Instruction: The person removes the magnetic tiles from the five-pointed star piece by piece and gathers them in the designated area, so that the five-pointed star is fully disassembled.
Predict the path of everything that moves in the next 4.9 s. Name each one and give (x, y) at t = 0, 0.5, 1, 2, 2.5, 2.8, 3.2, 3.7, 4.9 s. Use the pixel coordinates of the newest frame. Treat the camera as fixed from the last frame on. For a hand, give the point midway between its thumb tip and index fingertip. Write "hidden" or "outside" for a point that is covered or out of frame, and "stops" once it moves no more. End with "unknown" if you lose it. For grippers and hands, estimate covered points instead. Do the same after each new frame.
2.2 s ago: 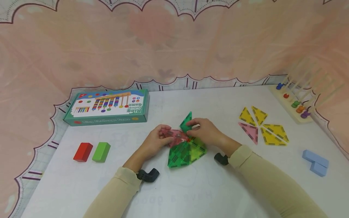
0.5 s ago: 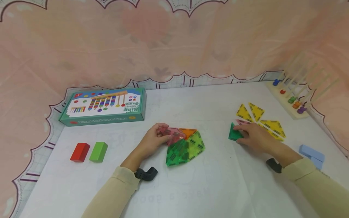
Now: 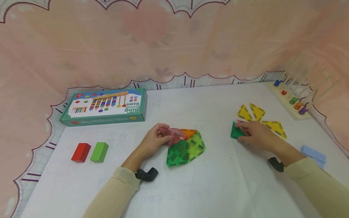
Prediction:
long pink triangle tile: (175, 136) (176, 136) (177, 132) (189, 131) (189, 134) (188, 135) (188, 135) (188, 135) (219, 119)
long pink triangle tile: (165, 131) (165, 131) hidden hidden hidden hidden hidden hidden (188, 135)
dark green triangle tile: (174, 154) (174, 154) (170, 151) (173, 134) stops
dark green triangle tile: (182, 156) (182, 156) (176, 156) (170, 140) stops
orange triangle tile: (189, 133) (189, 133) (192, 136) (192, 147) stops
lime green triangle tile: (197, 140) (197, 140) (197, 146) (186, 158) (183, 159) stops
lime green triangle tile: (194, 151) (194, 151) (190, 156) (173, 154) stops
right hand: (232, 132) (206, 134) (195, 142) (194, 160) (188, 129) (186, 130) (186, 130) (188, 132) (219, 107)

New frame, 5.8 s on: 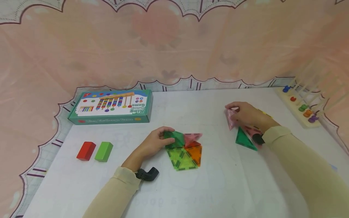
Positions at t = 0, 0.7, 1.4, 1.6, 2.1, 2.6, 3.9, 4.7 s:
long pink triangle tile: (193, 138) (193, 138) (190, 135) (190, 132) (191, 126) (209, 120) (219, 116) (218, 115)
right hand: (224, 112) (222, 114) (190, 133) (184, 136) (184, 135) (205, 127) (217, 117) (212, 121)

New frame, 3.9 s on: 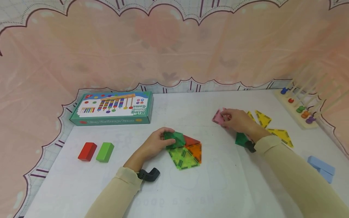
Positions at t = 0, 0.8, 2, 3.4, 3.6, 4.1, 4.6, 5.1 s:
dark green triangle tile: (178, 137) (178, 137) (184, 139) (186, 142) (186, 142) (191, 141) (195, 139) (221, 134)
red triangle tile: (190, 141) (190, 141) (194, 154) (203, 168) stops
orange triangle tile: (195, 151) (195, 151) (192, 166) (195, 179) stops
lime green triangle tile: (189, 161) (189, 161) (180, 169) (183, 181) stops
lime green triangle tile: (177, 155) (177, 155) (176, 157) (181, 164) stops
left hand: (171, 137) (171, 134) (172, 136) (178, 139) stops
right hand: (217, 118) (212, 122) (195, 159) (185, 143) (185, 143) (189, 141) (194, 138) (217, 130)

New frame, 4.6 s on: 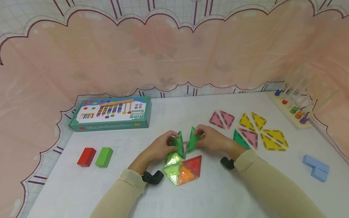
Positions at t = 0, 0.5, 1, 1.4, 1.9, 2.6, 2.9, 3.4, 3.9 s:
dark green triangle tile: (193, 140) (217, 135) (223, 138) (221, 139) (221, 139) (220, 135) stops
dark green triangle tile: (179, 145) (178, 143) (178, 139) (189, 137) (197, 136) (201, 135) (203, 135) stops
left hand: (175, 143) (174, 142) (176, 137) (184, 131) (191, 128) (198, 135) (200, 135) (192, 134) (175, 146)
right hand: (191, 140) (214, 132) (220, 135) (218, 136) (217, 138) (213, 138) (214, 137) (215, 136) (211, 141)

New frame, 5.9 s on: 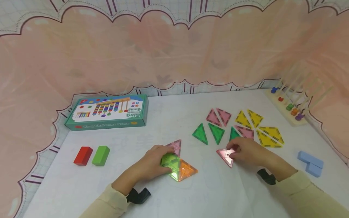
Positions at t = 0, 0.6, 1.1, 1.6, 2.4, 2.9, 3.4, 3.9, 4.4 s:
orange triangle tile: (187, 170) (184, 169) (187, 172) (203, 165) stops
small pink triangle tile: (176, 147) (172, 146) (171, 146) (172, 146) (180, 149) (181, 149) (180, 151) (184, 135) (182, 128)
lime green triangle tile: (174, 171) (172, 170) (173, 170) (172, 170) (173, 171) (164, 165) (162, 164) (162, 162) (162, 161)
left hand: (170, 160) (167, 162) (167, 162) (167, 162) (169, 156) (160, 149) (164, 157) stops
right hand: (224, 153) (188, 170) (188, 170) (202, 160) (188, 151) (182, 150) (176, 148) (183, 132) (182, 122)

